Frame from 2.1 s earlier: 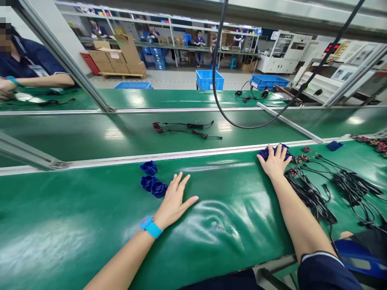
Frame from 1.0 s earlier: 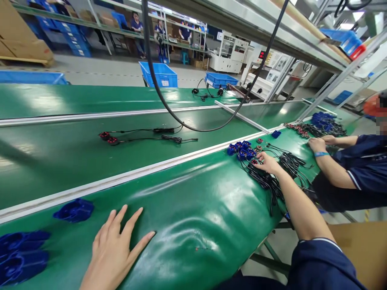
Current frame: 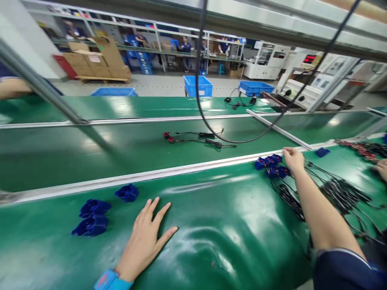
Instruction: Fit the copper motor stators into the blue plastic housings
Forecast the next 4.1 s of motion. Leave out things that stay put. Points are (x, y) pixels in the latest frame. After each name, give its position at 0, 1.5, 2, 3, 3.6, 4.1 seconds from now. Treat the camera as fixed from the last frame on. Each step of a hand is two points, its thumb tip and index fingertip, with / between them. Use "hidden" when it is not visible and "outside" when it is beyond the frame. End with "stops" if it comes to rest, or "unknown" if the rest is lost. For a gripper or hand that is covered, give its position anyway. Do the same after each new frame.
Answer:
copper stator with black cable: (167, 135) (170, 138) (157, 206) (163, 207) (163, 207) (158, 210)
copper stator with black cable: (171, 139) (177, 145) (167, 214) (166, 227) (169, 223) (169, 223)
left hand: (171, 226)/(168, 205) (181, 147)/(180, 143) (172, 216)/(168, 211) (172, 227)/(169, 226) (164, 213)/(165, 205) (162, 213)/(164, 211)
right hand: (278, 149)/(277, 149) (224, 144)/(227, 142) (231, 174)/(231, 171) (240, 185)/(243, 180) (231, 172)/(229, 164) (236, 174)/(237, 170)

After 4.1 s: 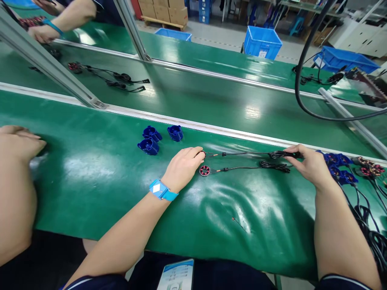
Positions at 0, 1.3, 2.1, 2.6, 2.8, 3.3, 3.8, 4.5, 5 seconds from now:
copper stator with black cable: (201, 155) (205, 162) (205, 158) (207, 150) stops
copper stator with black cable: (205, 171) (205, 171) (205, 168) (208, 160) (206, 159) (209, 157) (206, 159) stops
copper stator with black cable: (73, 66) (73, 66) (73, 66) (73, 66) (73, 66) (73, 66) (73, 66) (96, 65) (93, 61)
copper stator with black cable: (77, 69) (77, 69) (77, 69) (77, 69) (77, 69) (77, 69) (77, 69) (106, 72) (108, 72)
blue plastic housing: (175, 133) (175, 133) (175, 133) (175, 133) (175, 133) (154, 130) (134, 129) stops
left hand: (201, 160)/(202, 159) (205, 176)/(204, 174) (204, 172)/(204, 171) (206, 164)/(208, 161) (208, 167)/(209, 151) (176, 134)/(164, 122) (203, 166)/(197, 150) (212, 185)/(214, 179) (199, 174)/(206, 170)
right hand: (285, 156)/(286, 153) (279, 170)/(280, 166) (278, 167)/(279, 163) (277, 162)/(277, 152) (277, 163)/(277, 152) (277, 163)/(277, 153) (229, 137)/(229, 126) (185, 98)/(187, 95) (188, 97)/(189, 93)

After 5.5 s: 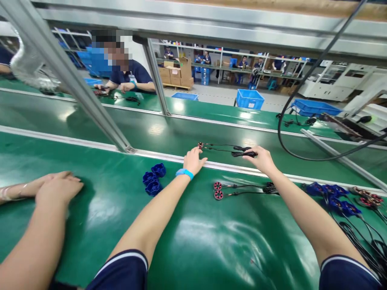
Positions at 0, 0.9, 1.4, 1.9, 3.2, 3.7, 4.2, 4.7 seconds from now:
copper stator with black cable: (200, 145) (217, 144) (235, 196) (226, 212) (227, 211) (226, 214) (223, 214) (222, 214)
copper stator with black cable: (200, 150) (214, 149) (227, 209) (224, 225) (223, 235) stops
left hand: (205, 158)/(203, 153) (215, 153)/(213, 150) (222, 217)/(220, 214) (224, 234)/(220, 229) (224, 221)/(224, 214) (225, 220)/(226, 214) (223, 223)/(223, 219) (223, 239)/(220, 235)
right hand: (243, 156)/(244, 154) (264, 163)/(261, 160) (319, 222)/(313, 214) (281, 225)/(277, 220) (237, 207)/(230, 205) (233, 215)/(232, 218) (234, 212)/(227, 205) (286, 233)/(284, 221)

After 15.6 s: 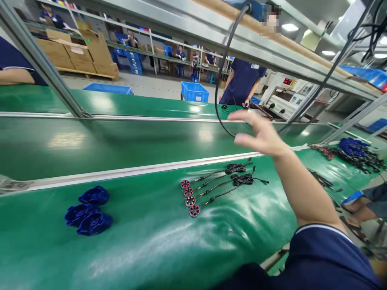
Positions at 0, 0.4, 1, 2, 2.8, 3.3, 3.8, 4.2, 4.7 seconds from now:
copper stator with black cable: (185, 184) (185, 182) (206, 171) (237, 159) stops
copper stator with black cable: (188, 193) (187, 191) (207, 178) (238, 164) stops
copper stator with black cable: (190, 201) (190, 199) (208, 186) (235, 169) stops
copper stator with black cable: (194, 210) (194, 209) (208, 194) (232, 173) (227, 203) (225, 205) (227, 201) (216, 217) (216, 219)
blue plastic housing: (95, 224) (95, 224) (95, 224) (104, 217) (212, 215) (212, 213) (213, 213) (213, 217) (218, 218)
right hand: (241, 139)/(234, 112) (239, 184)/(235, 164) (258, 188)/(255, 172) (237, 180)/(236, 173) (230, 209)/(221, 198) (231, 208)/(225, 204) (230, 207)/(226, 198) (223, 221)/(217, 209) (229, 221)/(222, 204)

